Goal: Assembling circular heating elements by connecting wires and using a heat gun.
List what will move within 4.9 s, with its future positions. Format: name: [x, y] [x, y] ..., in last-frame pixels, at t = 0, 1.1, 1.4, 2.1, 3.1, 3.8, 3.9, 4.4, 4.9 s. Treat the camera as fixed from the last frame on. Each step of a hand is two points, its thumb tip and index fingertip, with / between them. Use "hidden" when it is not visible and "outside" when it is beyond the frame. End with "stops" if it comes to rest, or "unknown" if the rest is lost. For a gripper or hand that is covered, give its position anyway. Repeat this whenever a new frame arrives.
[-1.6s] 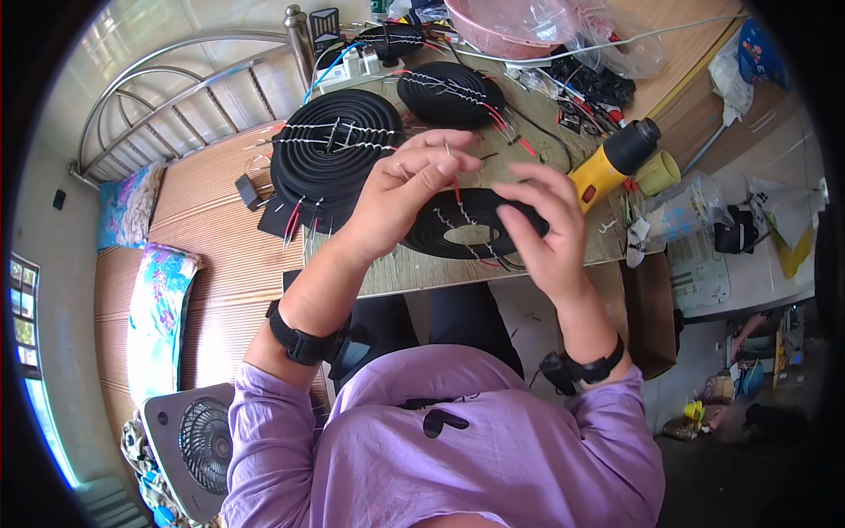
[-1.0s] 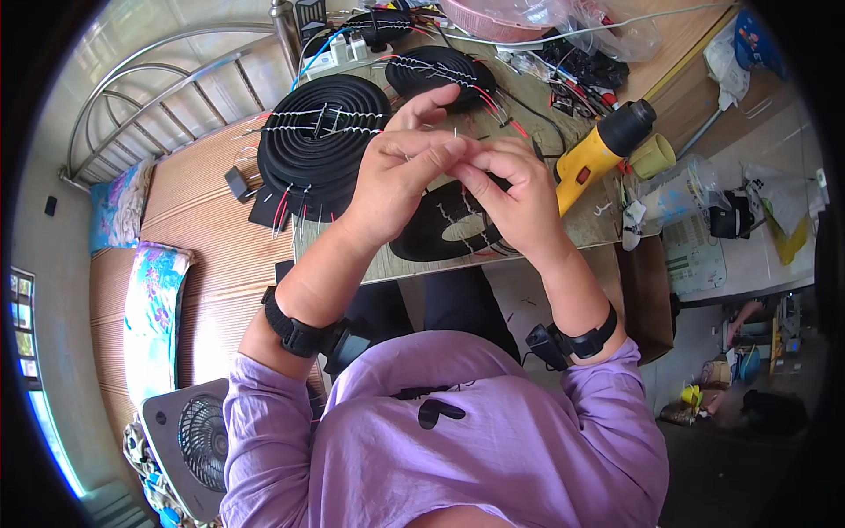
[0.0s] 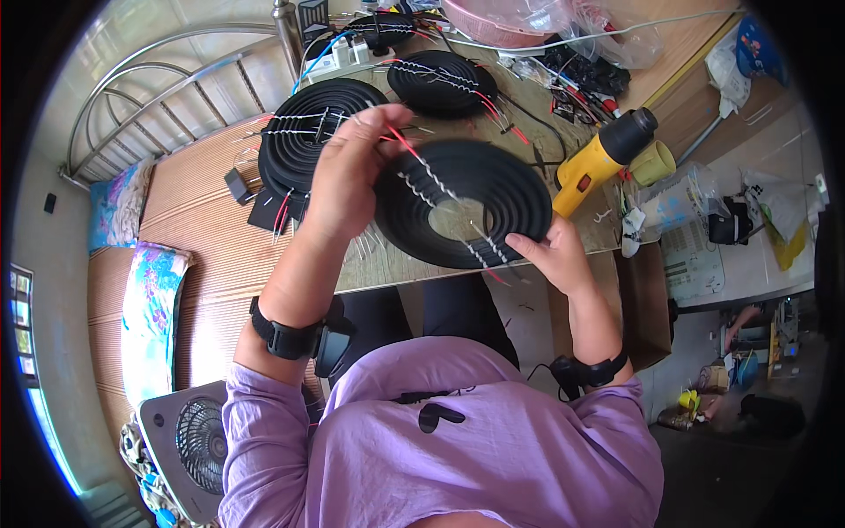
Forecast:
black ribbed ring disc with wire leads: [462, 206] [332, 129] [328, 133] [329, 126] stops
black ribbed ring disc with wire leads: [442, 79] [442, 79] [442, 79] [441, 73] [516, 152] [549, 187] [553, 193] [644, 192] [701, 181]
left hand: [379, 117]/[406, 115] [323, 128]/[319, 89] [386, 147]/[376, 107] unknown
right hand: [507, 238]/[509, 211] [442, 129]/[444, 115] [438, 119]/[439, 93] [458, 95]/[448, 75] [585, 159]/[578, 123] [520, 269]/[544, 220] [536, 254]/[554, 214] [639, 246]/[646, 222] [704, 234]/[709, 194]

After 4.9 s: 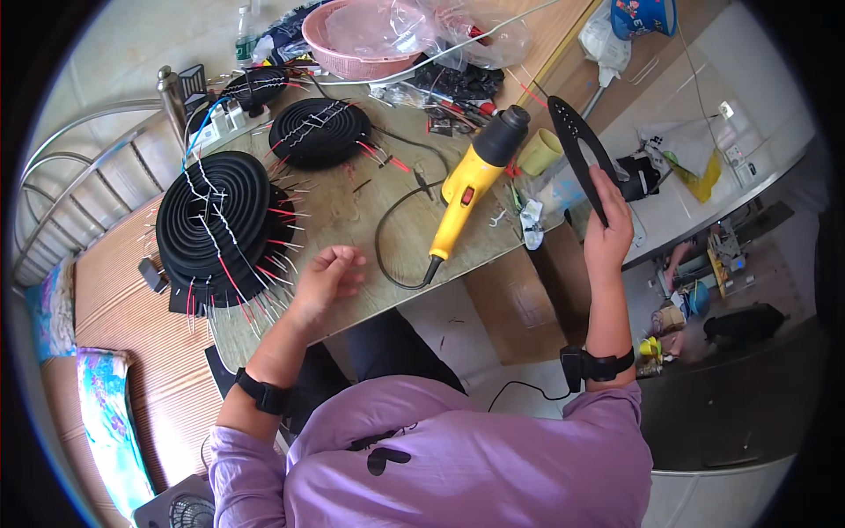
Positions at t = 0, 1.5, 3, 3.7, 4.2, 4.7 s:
black ribbed ring disc with wire leads: [584, 158] [576, 157] [581, 163] [470, 246] [438, 242] [415, 217]
right hand: [601, 206]/[597, 167] [591, 208]/[579, 166] [601, 212]/[595, 176] [535, 247]/[548, 200] [500, 231]/[503, 192] [490, 257]/[483, 250]

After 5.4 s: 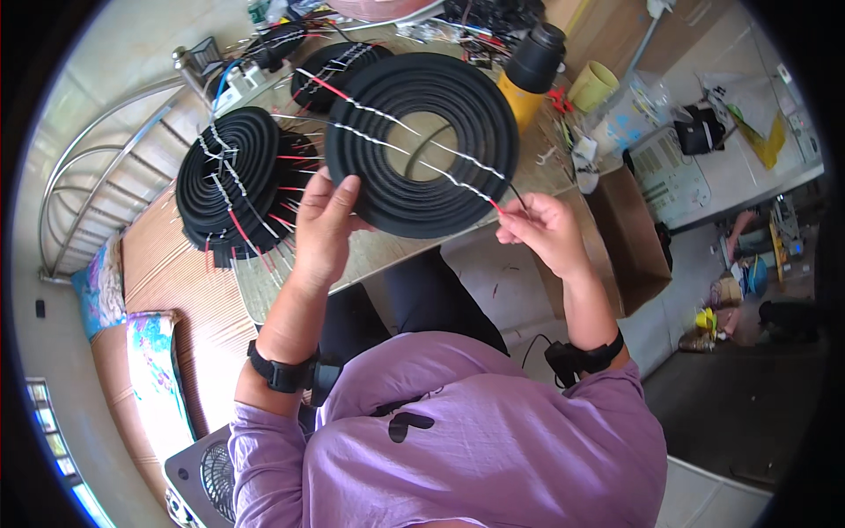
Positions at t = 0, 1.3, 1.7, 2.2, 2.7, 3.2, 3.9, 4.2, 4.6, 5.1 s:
black ribbed ring disc with wire leads: [421, 145] [615, 105] [639, 67] [622, 69] [633, 68] [374, 49] [198, 177] [203, 171] stops
left hand: [348, 178]/[354, 168] [350, 170]/[368, 159] [347, 189]/[362, 185] [357, 199]/[367, 193] [361, 190]/[373, 182] [272, 200]/[304, 186] [184, 261]/[187, 253] [211, 278]/[211, 268] [258, 271]/[241, 255] [265, 278]/[241, 262]
right hand: [508, 214]/[503, 213] [660, 171]/[656, 140] [665, 130]/[675, 118] [656, 120]/[663, 105] [663, 145]/[673, 115] [458, 107]/[458, 67] [275, 152]/[306, 103] [332, 137]/[334, 118] [354, 116]/[347, 101] [361, 110]/[352, 76]

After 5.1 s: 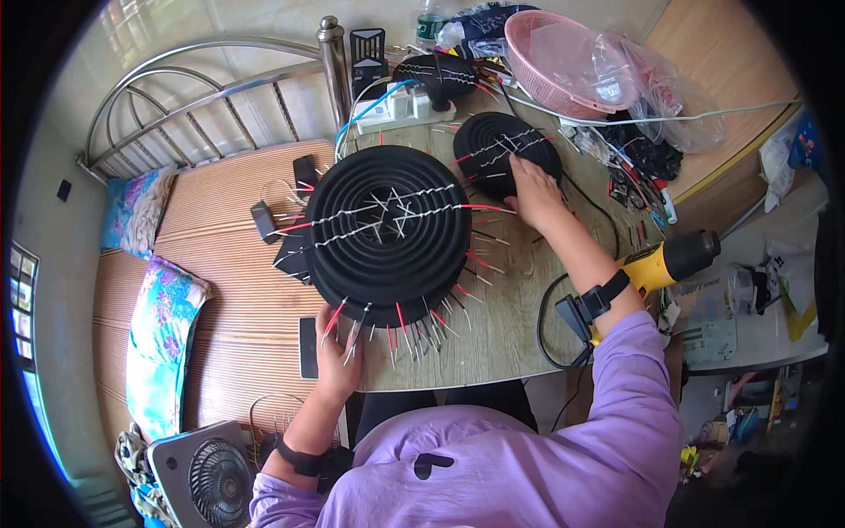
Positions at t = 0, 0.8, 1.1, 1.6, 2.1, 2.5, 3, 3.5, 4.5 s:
black ribbed ring disc with wire leads: [506, 152] [585, 150] [578, 209] [518, 269] [505, 292] [499, 292] [527, 318] [538, 321] [675, 304]
left hand: [358, 330]/[335, 302] [359, 322]/[338, 295] [322, 332]/[311, 315] [370, 393]/[370, 341] [432, 369]/[445, 339] [429, 362]/[442, 341] [440, 360]/[452, 344] [449, 355]/[460, 341] [509, 340]/[521, 319]
right hand: [511, 200]/[515, 160] [551, 222]/[586, 169] [543, 305]/[583, 241] [504, 367]/[519, 313] [497, 384]/[510, 338] [578, 388]/[603, 342] [624, 301]/[623, 286] [649, 301]/[635, 285] [663, 354]/[677, 327]

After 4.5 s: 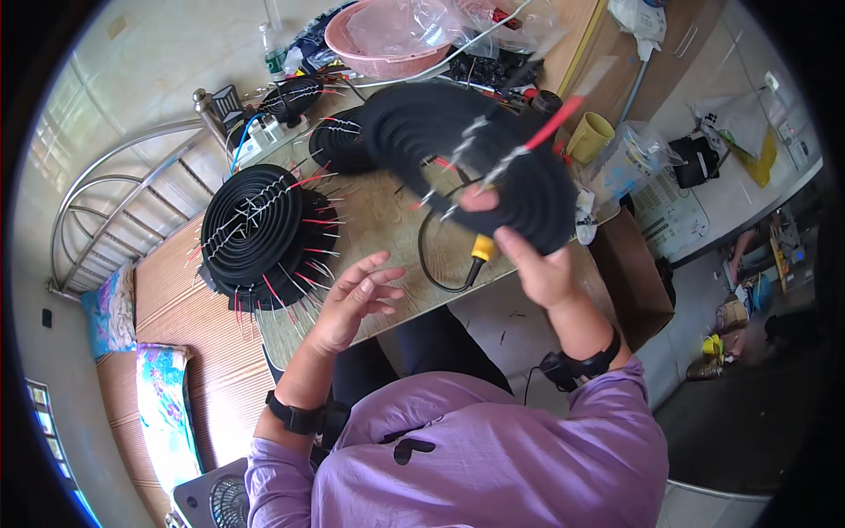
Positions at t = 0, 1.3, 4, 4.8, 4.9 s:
black ribbed ring disc with wire leads: [469, 165] [640, 118] [549, 115] [513, 96] [495, 77]
left hand: [370, 278]/[385, 258] [358, 278]/[378, 269] stops
right hand: [508, 224]/[495, 187] [592, 161]/[600, 114] [583, 172]/[542, 130] [550, 144]/[507, 106] [521, 145]/[474, 102]

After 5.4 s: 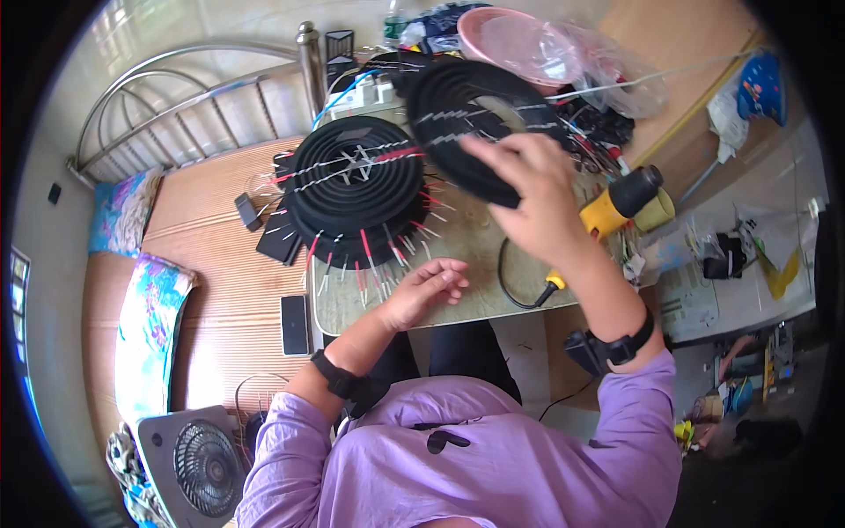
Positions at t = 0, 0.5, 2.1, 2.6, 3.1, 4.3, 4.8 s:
black ribbed ring disc with wire leads: [487, 129] [338, 139] [349, 162] stops
black ribbed ring disc with wire leads: [472, 130] [472, 130] [472, 130] [472, 130] [467, 133] [624, 197] [680, 240]
right hand: [506, 191]/[473, 140] [392, 181]/[333, 161] [409, 110]/[431, 86] [451, 155]/[455, 137] [473, 171]/[475, 140] [673, 218]/[700, 187] [721, 247]/[736, 221]

